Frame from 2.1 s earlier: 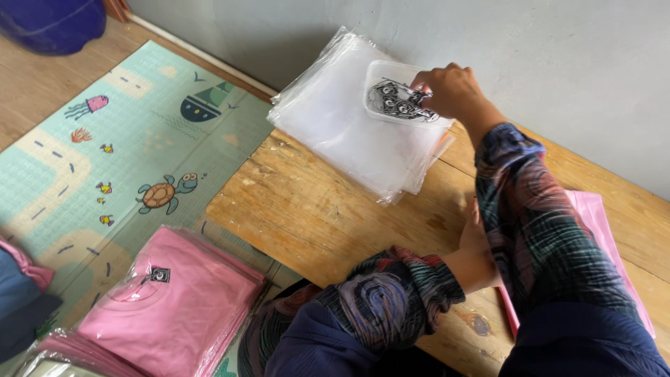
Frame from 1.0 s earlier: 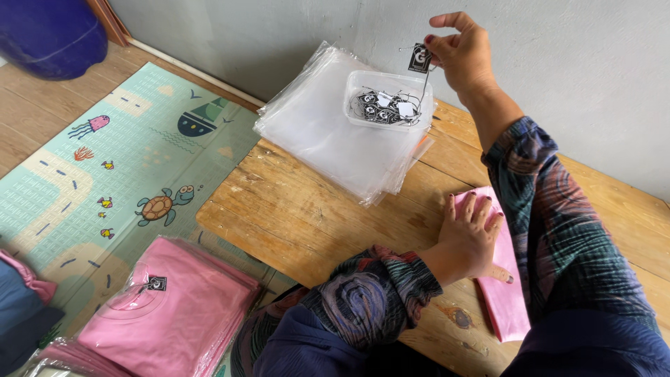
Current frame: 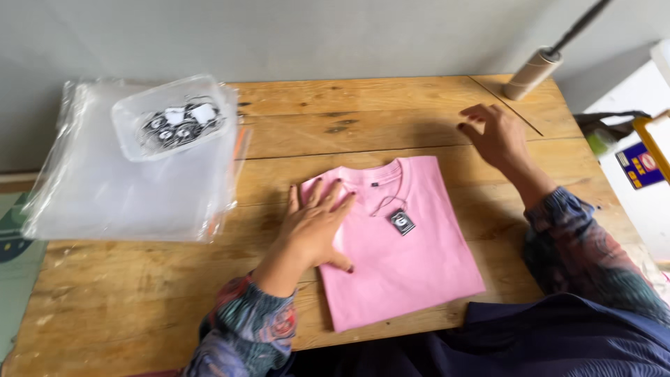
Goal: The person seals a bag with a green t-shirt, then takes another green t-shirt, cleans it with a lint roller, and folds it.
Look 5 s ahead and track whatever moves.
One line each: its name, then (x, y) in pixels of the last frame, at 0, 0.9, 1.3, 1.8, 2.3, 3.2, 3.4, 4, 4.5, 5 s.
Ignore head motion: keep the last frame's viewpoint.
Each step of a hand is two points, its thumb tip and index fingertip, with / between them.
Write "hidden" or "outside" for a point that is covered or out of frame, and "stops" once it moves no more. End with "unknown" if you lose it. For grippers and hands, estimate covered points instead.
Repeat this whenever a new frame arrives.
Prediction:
thin wooden skewer: (507, 106) (432, 188) (433, 186) (436, 186) (435, 187) (436, 184) (436, 185) (434, 184) stops
left hand: (350, 268)/(356, 193) (380, 181)/(385, 181) (380, 182)/(384, 186) (379, 185)/(381, 189) (378, 186)/(381, 190) (379, 187)/(380, 191) (379, 187)/(381, 191) (380, 186)/(381, 190) (381, 185)/(381, 191) (374, 183)/(376, 177)
right hand: (461, 127)/(461, 112) (440, 192)/(433, 186) (441, 185)/(438, 186) (443, 186)/(440, 184) (442, 184)/(439, 185) (441, 181)/(440, 182) (441, 182)/(440, 183) (441, 182)/(439, 182) (437, 184)/(438, 183) (435, 185)/(430, 185)

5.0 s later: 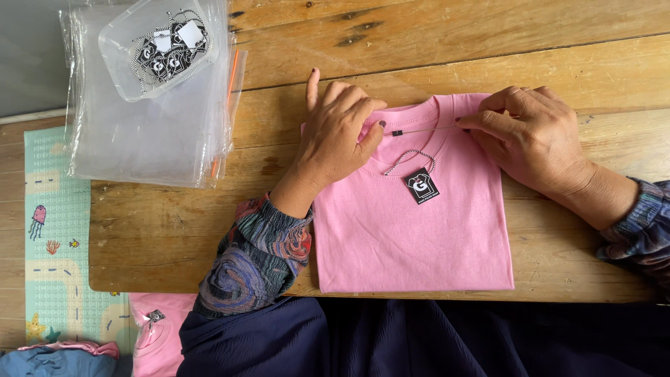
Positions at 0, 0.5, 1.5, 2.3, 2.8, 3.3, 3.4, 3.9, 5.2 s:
thin wooden skewer: (459, 126) (458, 126) (477, 114) (518, 127) (518, 127) (518, 127) (518, 127) (474, 131) (471, 129)
left hand: (378, 121)/(382, 113) (390, 137)/(383, 119) (389, 134)/(388, 120) (392, 142)/(386, 119) (393, 142)/(386, 118) (386, 137)/(383, 123) stops
right hand: (469, 121)/(462, 121) (468, 122)/(458, 120) (480, 109)/(488, 105) (416, 142)/(417, 138) (406, 136)/(418, 135) (462, 143)/(464, 117) (501, 141)/(493, 118) (490, 131)/(484, 127) (488, 125)/(479, 125)

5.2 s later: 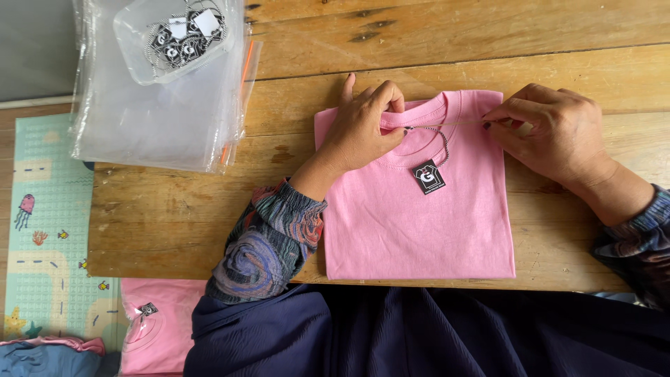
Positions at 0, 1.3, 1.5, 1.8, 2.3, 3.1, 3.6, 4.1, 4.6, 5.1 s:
thin wooden skewer: (482, 121) (510, 132) (531, 87) (514, 83) (498, 97) (498, 103) (498, 100) stops
folded pink t-shirt: (416, 192) (430, 179) (431, 192) (427, 205) (424, 193) stops
left hand: (397, 128)/(396, 113) (403, 129)/(409, 117) (402, 135)/(405, 123) (403, 140)/(402, 117) (409, 144)/(414, 128) (411, 138)/(411, 131) stops
right hand: (497, 119)/(489, 118) (501, 123)/(496, 115) (473, 109)/(484, 99) (475, 89)/(483, 97) (474, 116)/(472, 113) (475, 116)/(471, 115) (469, 115)/(471, 117) stops

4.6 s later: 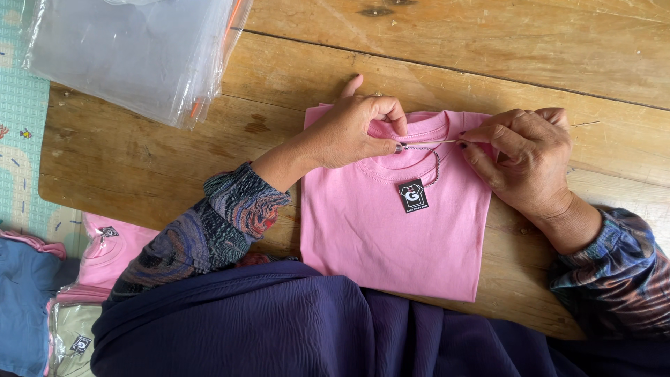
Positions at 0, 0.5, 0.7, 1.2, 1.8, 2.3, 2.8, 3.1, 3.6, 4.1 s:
thin wooden skewer: (495, 135) (498, 135) (498, 136) (503, 135) (502, 136) (493, 143) (488, 143) (489, 144) (508, 139) (513, 138)
right hand: (461, 136)/(464, 140) (462, 136)/(466, 140) (461, 136)/(465, 140) (463, 134)/(468, 139) (460, 137)/(465, 141) (454, 141)/(460, 141) (447, 141)/(453, 139) (445, 142)/(453, 141) (459, 133)/(473, 137) (463, 143)/(481, 147)

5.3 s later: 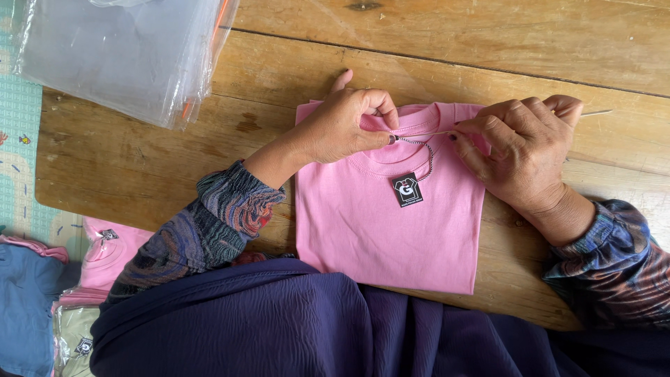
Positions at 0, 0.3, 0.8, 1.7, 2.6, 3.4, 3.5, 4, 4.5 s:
thin wooden skewer: (502, 126) (504, 127) (502, 126) (439, 134) (487, 127) (493, 127) (493, 127) (491, 128) (500, 128)
right hand: (448, 126)/(468, 134) (454, 132)/(480, 135) (452, 127)/(475, 134) (415, 135)/(417, 134) (449, 132)/(450, 127) (454, 135)/(464, 139) (452, 136)/(462, 139) (446, 133)/(459, 137) (449, 132)/(464, 138)

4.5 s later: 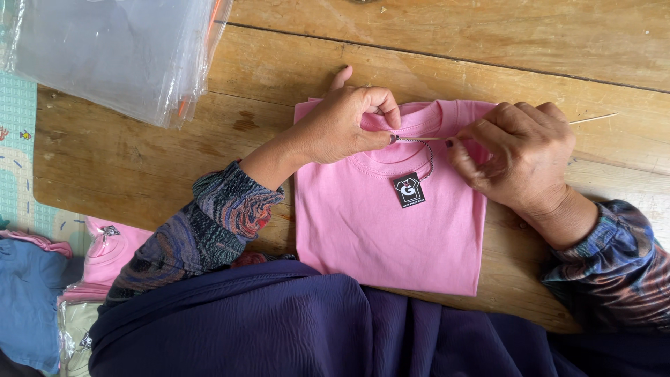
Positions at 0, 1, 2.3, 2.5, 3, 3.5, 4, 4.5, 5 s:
black hang tag with string: (408, 191) (408, 191) (408, 191) (408, 191) (409, 191) (410, 176) (409, 174) (413, 178) (437, 175)
thin wooden skewer: (505, 130) (501, 130) (490, 132) (487, 131) (488, 132) (513, 124) (472, 150) (459, 163) (488, 184)
left hand: (390, 135)/(393, 130) (391, 136)/(393, 131) (381, 129)/(389, 128) (378, 133)/(372, 129) (382, 119)/(372, 132) (340, 136)/(332, 143) (384, 169)/(388, 153) (412, 142)/(403, 150) (408, 139)/(412, 140)
right hand: (452, 134)/(467, 139) (447, 132)/(463, 140) (438, 133)/(450, 133) (442, 132)/(452, 133) (441, 134)/(452, 132) (463, 126)/(477, 134) (426, 168)/(429, 149) (414, 200)/(409, 157) (446, 184)/(446, 174)

